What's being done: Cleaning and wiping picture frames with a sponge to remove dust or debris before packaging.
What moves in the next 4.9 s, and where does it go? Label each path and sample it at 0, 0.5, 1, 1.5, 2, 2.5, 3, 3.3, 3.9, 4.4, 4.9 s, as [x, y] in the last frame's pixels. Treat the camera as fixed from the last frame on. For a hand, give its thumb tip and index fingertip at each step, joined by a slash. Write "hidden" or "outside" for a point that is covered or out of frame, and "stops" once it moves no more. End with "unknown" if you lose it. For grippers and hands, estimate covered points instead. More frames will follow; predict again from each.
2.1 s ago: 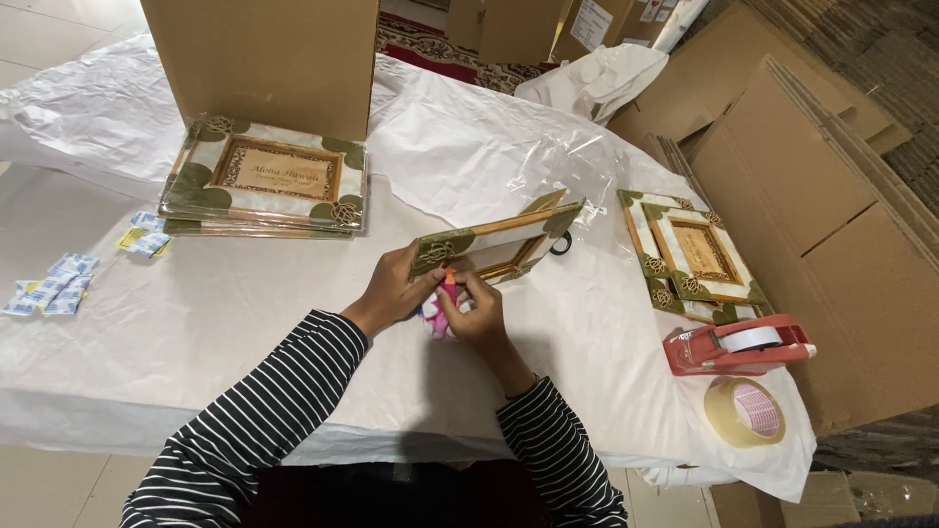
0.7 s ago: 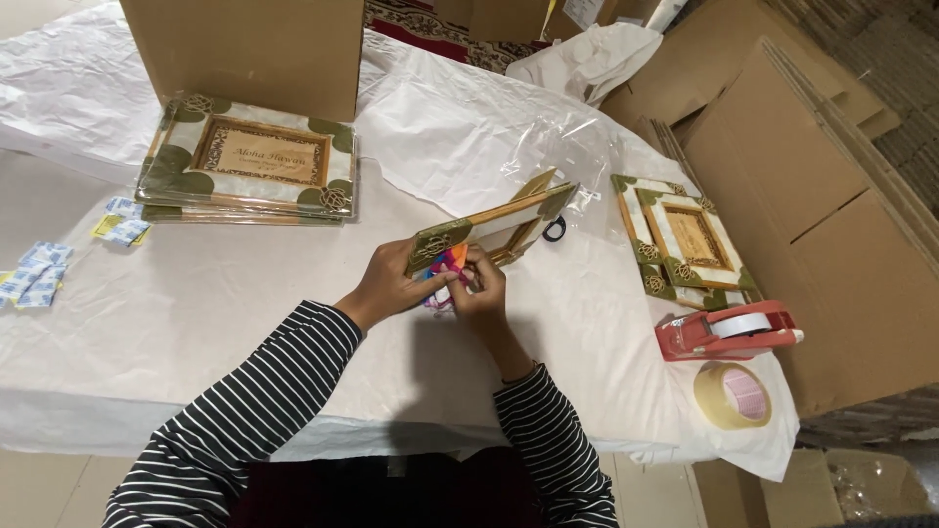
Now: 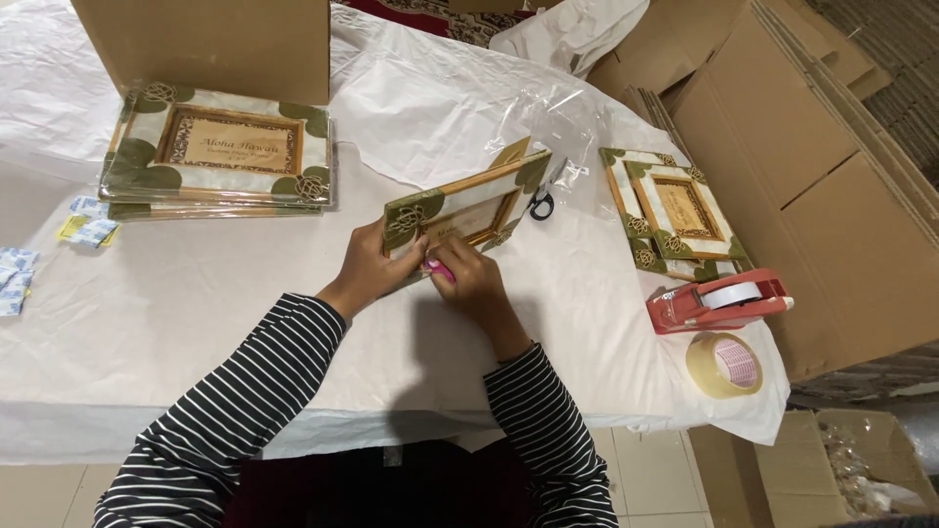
pink and orange wiping cloth: [439, 268] [497, 238] [513, 226] [488, 232] [429, 250] [420, 266] [408, 284] [411, 288] [442, 260] [471, 246] [438, 268]
right hand: [428, 264]/[431, 261] [496, 242]/[495, 234] [512, 216]/[520, 213] [492, 221]/[504, 212] [427, 256]/[428, 233] [421, 261]/[421, 250] [407, 274]/[407, 273] [405, 281]/[405, 277] [438, 265]/[437, 263] [472, 255]/[472, 250] [431, 265]/[433, 261]

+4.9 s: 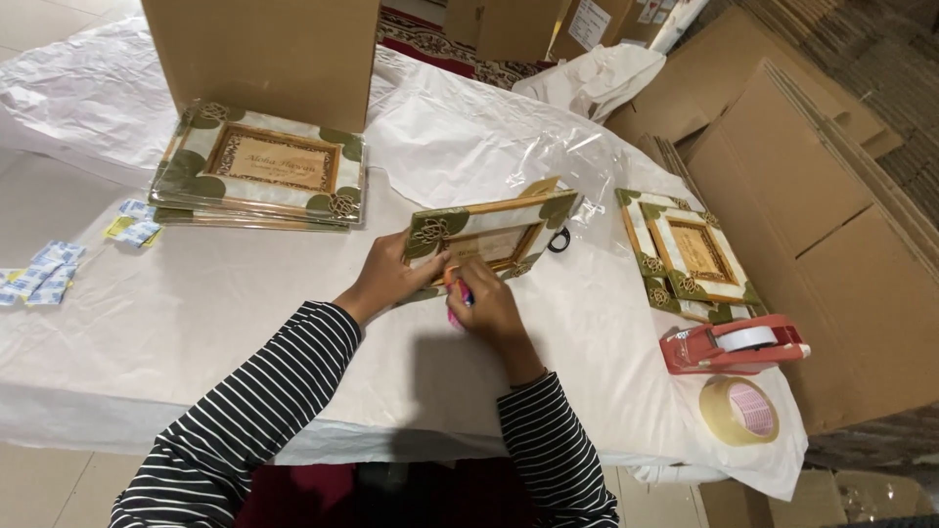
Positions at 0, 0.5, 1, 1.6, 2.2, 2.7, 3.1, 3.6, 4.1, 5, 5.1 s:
green and white picture frame: [489, 242] [485, 242] [484, 243] [479, 234] [478, 227] [469, 226] [469, 228] [470, 230] [477, 237] stops
pink and orange wiping cloth: [456, 290] [517, 266] [522, 249] [515, 240] [448, 272] [449, 301] [477, 293] [504, 282] [517, 250] [536, 223] [545, 224]
right hand: [449, 287]/[451, 283] [513, 271]/[518, 262] [524, 240]/[523, 237] [523, 224]/[521, 219] [439, 257]/[438, 248] [434, 279]/[433, 276] [476, 266]/[473, 261] [506, 250]/[501, 247] [528, 239]/[527, 221] [538, 225]/[531, 218] [549, 226]/[546, 218]

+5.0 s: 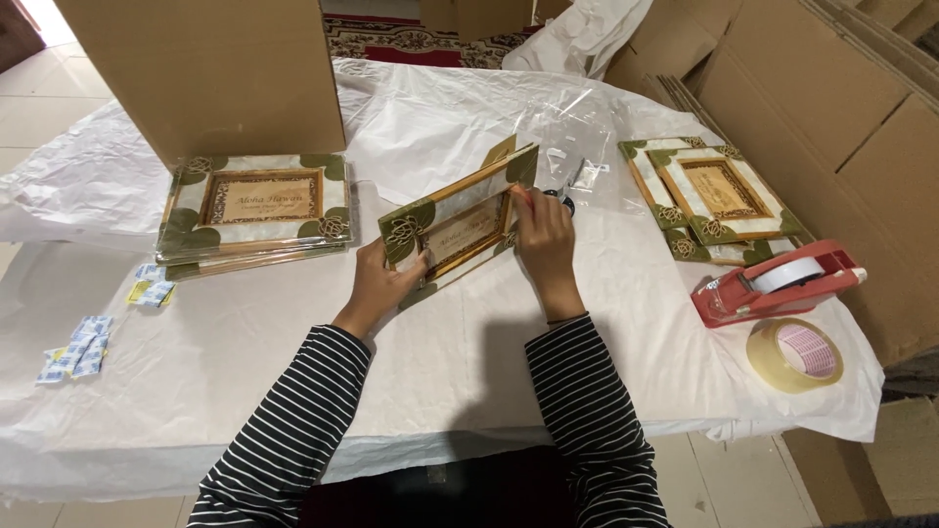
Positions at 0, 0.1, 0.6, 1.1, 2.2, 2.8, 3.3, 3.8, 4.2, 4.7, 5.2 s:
pink and orange wiping cloth: [519, 201] [530, 199] [522, 199] [519, 209] [441, 263] [452, 290] [452, 278] [503, 238] [511, 231] [504, 227] [450, 260]
left hand: [431, 255]/[419, 243] [427, 254]/[417, 241] [427, 254]/[417, 242] [434, 258]/[422, 243] [445, 266]/[423, 241] [442, 262]/[424, 250] [431, 255]/[416, 248] [427, 259]/[416, 250] [434, 261]/[424, 257] [450, 264]/[431, 249] [458, 281]/[431, 242]
right hand: [521, 203]/[514, 196] [534, 201]/[530, 193] [519, 202]/[511, 196] [523, 205]/[520, 192] [430, 265]/[424, 259] [433, 280]/[431, 277] [444, 278]/[442, 281] [495, 242]/[492, 238] [515, 218]/[516, 208] [509, 210]/[517, 198] [450, 256]/[447, 241]

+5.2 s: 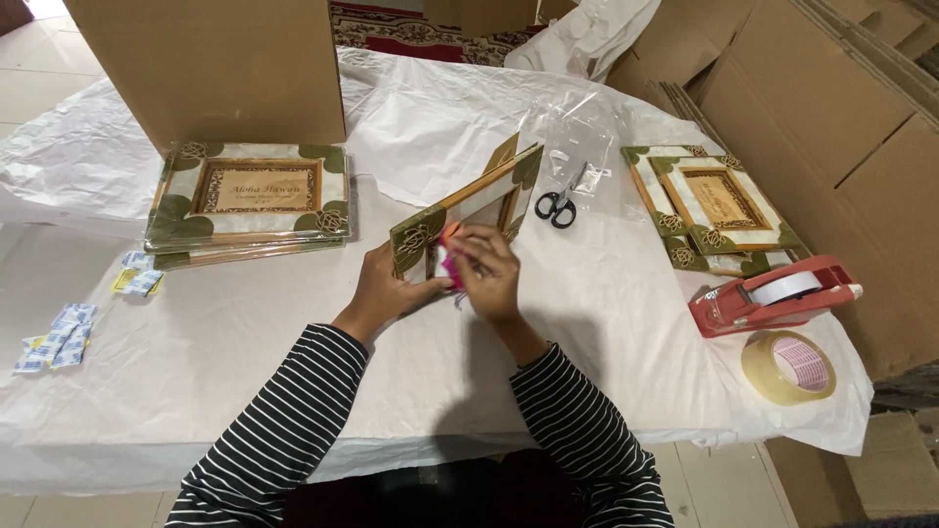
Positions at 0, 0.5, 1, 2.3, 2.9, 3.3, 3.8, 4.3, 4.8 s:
pink and orange wiping cloth: [450, 260] [431, 259] [446, 263] [496, 240] [518, 216] [520, 230] [460, 251] [445, 265] [440, 262]
left hand: [459, 283]/[433, 241] [437, 274]/[427, 244] [440, 275]/[431, 242] [428, 260]/[422, 253] [439, 264]/[431, 259] [447, 266]/[433, 261] [455, 271]/[432, 250] [459, 281]/[435, 243] [453, 290]/[430, 246]
right hand: [450, 256]/[449, 241] [435, 264]/[426, 258] [431, 266]/[431, 247] [501, 245]/[498, 242] [521, 224]/[514, 219] [533, 220]/[533, 203] [466, 251]/[461, 233] [434, 271]/[437, 255] [441, 263]/[436, 265]

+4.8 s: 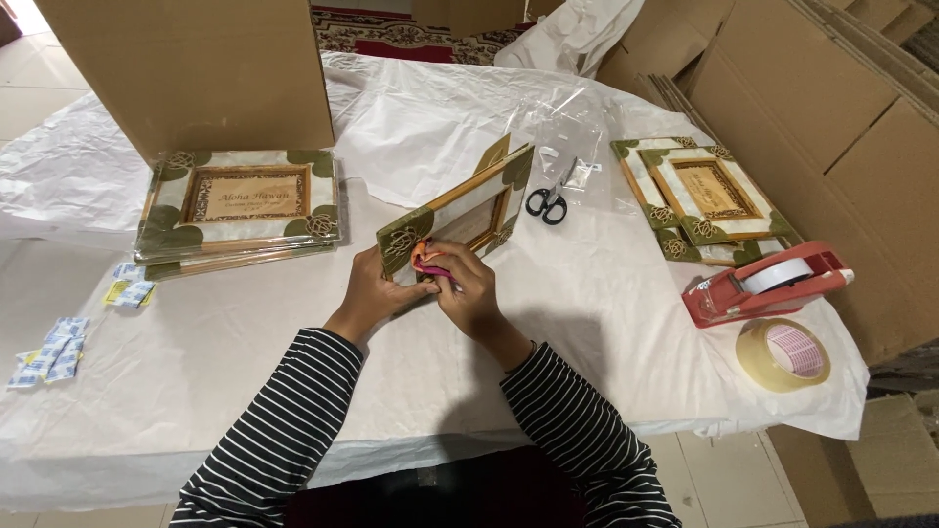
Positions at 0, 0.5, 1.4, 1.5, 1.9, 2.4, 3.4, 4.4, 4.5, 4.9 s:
pink and orange wiping cloth: [428, 261] [437, 265] [441, 267] [443, 267] [450, 260] [439, 258] [441, 288] [493, 234] [498, 243] [495, 253]
left hand: [443, 288]/[419, 245] [449, 286]/[424, 244] [446, 287]/[423, 247] [447, 285]/[424, 248] [447, 283]/[423, 247] [445, 284]/[421, 247] [420, 254]/[407, 249] stops
right hand: [429, 262]/[424, 264] [425, 269]/[429, 248] [432, 263]/[432, 257] [434, 261]/[431, 257] [445, 257]/[448, 262] [435, 257]/[433, 253] [428, 275]/[428, 265] [496, 240]/[492, 238] [501, 242]/[500, 240] [502, 246]/[497, 238]

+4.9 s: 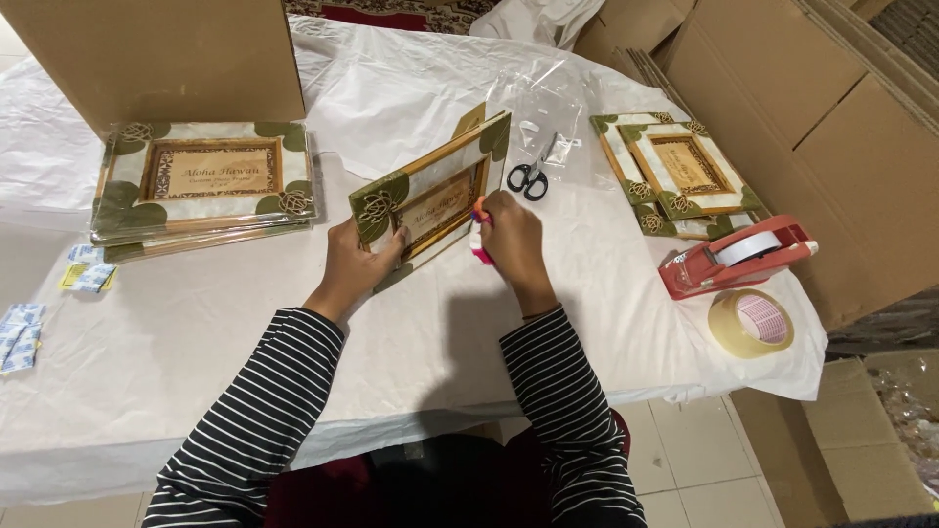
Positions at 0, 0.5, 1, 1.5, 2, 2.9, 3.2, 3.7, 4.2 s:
green and white picture frame: [433, 201] [454, 207] [449, 206] [456, 205] [450, 197] [433, 201] [433, 198] [436, 201] [447, 207]
pink and orange wiping cloth: [480, 230] [508, 202] [504, 200] [500, 207] [430, 231] [473, 222] [442, 244] [475, 237] [487, 212]
left hand: [405, 231]/[390, 230] [422, 245]/[406, 243] [421, 243]/[400, 248] [423, 247]/[406, 251] [434, 251]/[409, 233] [414, 232]/[399, 230] [411, 236]/[394, 234] [412, 239]/[398, 239] [417, 244]/[400, 247]
right hand: [486, 223]/[481, 215] [518, 188]/[525, 180] [511, 188]/[519, 181] [504, 190]/[511, 182] [425, 233]/[426, 234] [471, 229]/[465, 224] [438, 256]/[430, 245] [471, 228]/[469, 219] [493, 189]/[503, 183]

